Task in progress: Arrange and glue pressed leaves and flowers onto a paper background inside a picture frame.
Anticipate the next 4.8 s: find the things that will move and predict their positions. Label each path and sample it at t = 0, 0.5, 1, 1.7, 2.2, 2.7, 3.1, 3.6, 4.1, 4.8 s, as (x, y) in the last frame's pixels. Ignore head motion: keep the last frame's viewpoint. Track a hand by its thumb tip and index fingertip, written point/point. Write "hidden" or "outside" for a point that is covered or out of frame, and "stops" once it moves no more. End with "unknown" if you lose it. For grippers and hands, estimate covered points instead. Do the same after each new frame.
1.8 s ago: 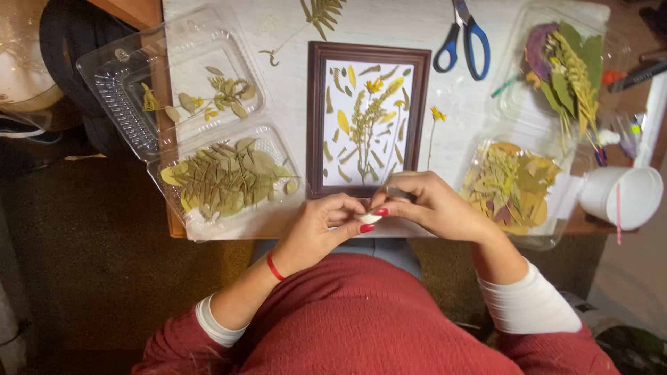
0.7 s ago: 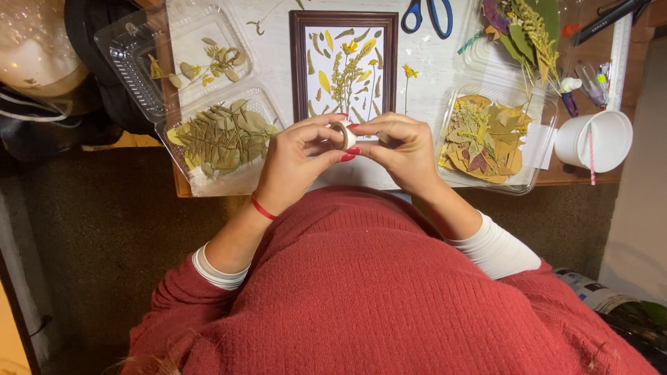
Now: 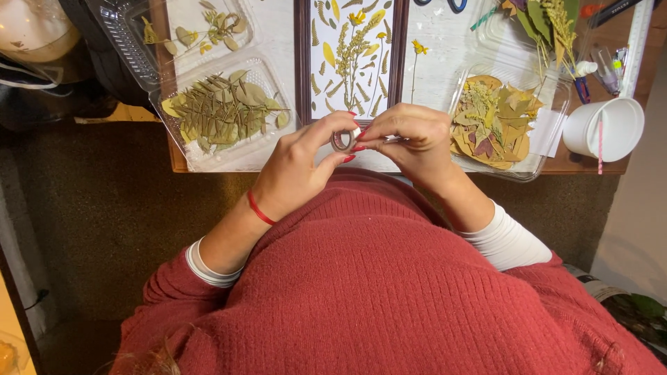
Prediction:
small white tape roll: (345, 139) (347, 136) (355, 134) (344, 134) (323, 123) (288, 106) (323, 112) (343, 125) (346, 128) (340, 127)
blue and black scissors: (442, 3) hidden hidden (427, 4) (426, 31) (425, 70) (423, 114) (431, 129) (425, 126) (406, 131)
left hand: (346, 155)/(350, 122) (346, 154)/(354, 127) (353, 149)/(362, 123) (343, 147)/(345, 124) (324, 138)/(322, 112) (293, 119)/(286, 91) (322, 127)/(323, 96) (336, 140)/(341, 111) stops
right hand: (360, 143)/(366, 133) (363, 137)/(369, 128) (373, 131)/(382, 112) (432, 12)/(436, 1) unknown

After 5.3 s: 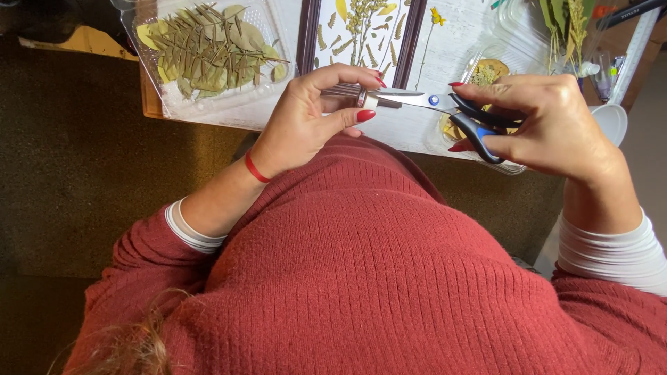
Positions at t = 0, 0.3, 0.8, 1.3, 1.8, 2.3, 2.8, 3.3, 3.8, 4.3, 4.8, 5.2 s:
small white tape roll: (368, 100) (367, 100) (366, 97) (363, 75) outside outside outside outside hidden hidden hidden hidden
blue and black scissors: (451, 108) (450, 107) (450, 101) (451, 93) outside outside outside stops
left hand: (364, 111)/(376, 84) (365, 111)/(375, 84) (359, 107)/(371, 80) (361, 95)/(371, 50) outside outside outside outside outside outside outside outside
right hand: (467, 141)/(460, 87) (467, 143)/(460, 88) (484, 128)/(462, 82) (468, 131)/(456, 82) outside outside outside outside outside outside outside outside

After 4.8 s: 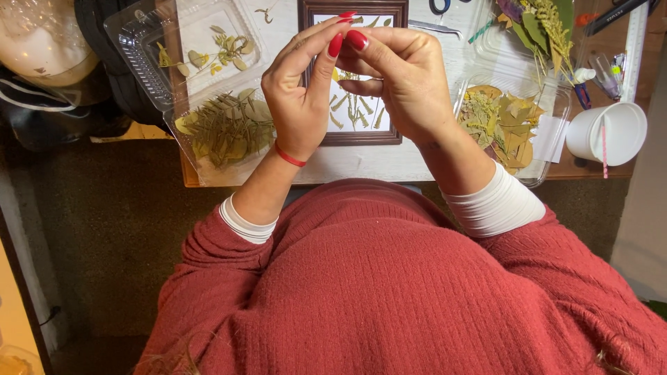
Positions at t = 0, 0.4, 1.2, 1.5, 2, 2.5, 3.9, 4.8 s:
right hand: (364, 36)/(345, 35) (360, 36)/(341, 37) (357, 37)/(339, 36) (357, 36)/(339, 35) (355, 41)/(365, 19) (348, 40)/outside (374, 39)/(402, 30) (368, 41)/(406, 38)

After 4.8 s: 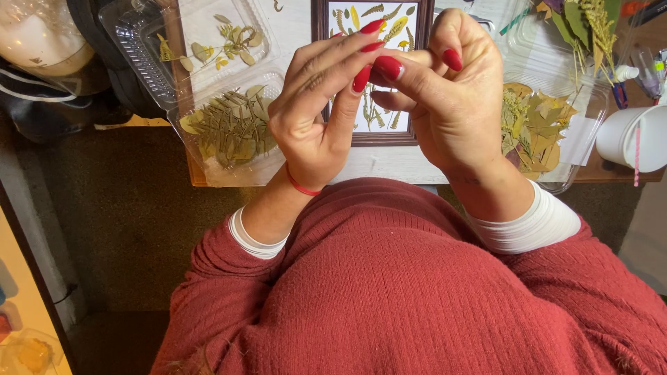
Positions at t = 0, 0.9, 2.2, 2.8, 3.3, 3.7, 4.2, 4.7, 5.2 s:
left hand: (363, 76)/(371, 48) (361, 75)/(366, 46) (360, 73)/(368, 50) (360, 70)/(367, 47) (360, 70)/(365, 46) (359, 72)/(363, 47) (356, 68)/(365, 50) (355, 65)/(361, 47) (346, 66)/(356, 47)
right hand: (400, 58)/(444, 55) (400, 58)/(444, 63) (396, 54)/(443, 59) (393, 54)/(440, 62) (394, 54)/(441, 63) (391, 54)/(440, 67) (392, 53)/(441, 61) (388, 53)/(435, 61) (378, 61)/(434, 53)

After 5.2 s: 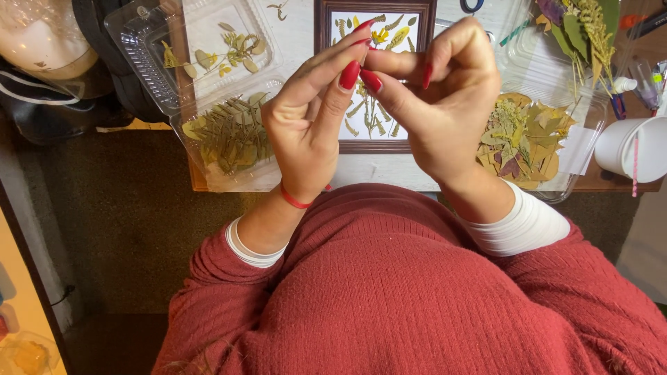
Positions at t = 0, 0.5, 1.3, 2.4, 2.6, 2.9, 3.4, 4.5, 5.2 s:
tiny piece of tape: (366, 54) (363, 57) (376, 65) hidden hidden hidden hidden hidden hidden
left hand: (349, 78)/(359, 59) (335, 84)/(349, 69) (331, 91)/(348, 76) (334, 100)/(355, 98) (335, 104)/(355, 98) (333, 103)/(354, 98) (330, 104)/(349, 97) (323, 102)/(343, 98) (324, 102)/(343, 97)
right hand: (380, 73)/(434, 66) (372, 68)/(423, 74) (380, 64)/(435, 47) (378, 91)/(390, 89) (366, 99)/(388, 95) (364, 99)/(386, 97) (360, 100)/(382, 99) (356, 103)/(380, 100) (350, 104)/(381, 104)

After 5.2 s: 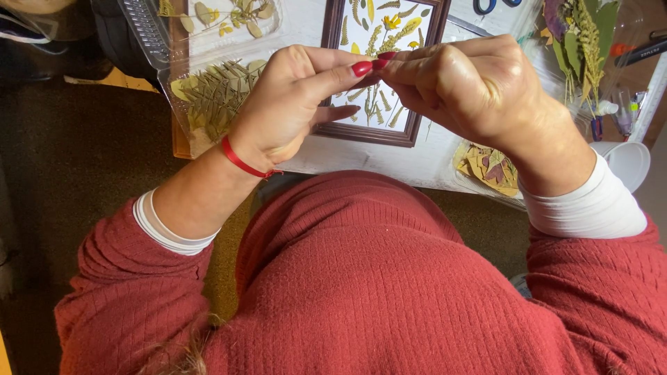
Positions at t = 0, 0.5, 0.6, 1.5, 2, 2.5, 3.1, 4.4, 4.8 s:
metal tweezers: (471, 27) (471, 27) (471, 27) (471, 27) (471, 27) (471, 27) outside outside outside
tiny piece of tape: hidden (375, 51) (376, 53) (387, 44) hidden hidden hidden hidden hidden
left hand: (356, 71)/(375, 70) (355, 62)/(374, 55) (355, 62)/(374, 56) (358, 60)/(377, 50) (370, 70)/(388, 68) (334, 52)/(366, 56) (318, 60)/(336, 37) (380, 101)/(370, 38) (380, 100)/(369, 38)
right hand: (390, 75)/(429, 76) (389, 60)/(447, 60) (391, 61)/(447, 51) (464, 28)/(516, 19) (471, 51)/(492, 47) (492, 21)/(496, 16) outside outside outside

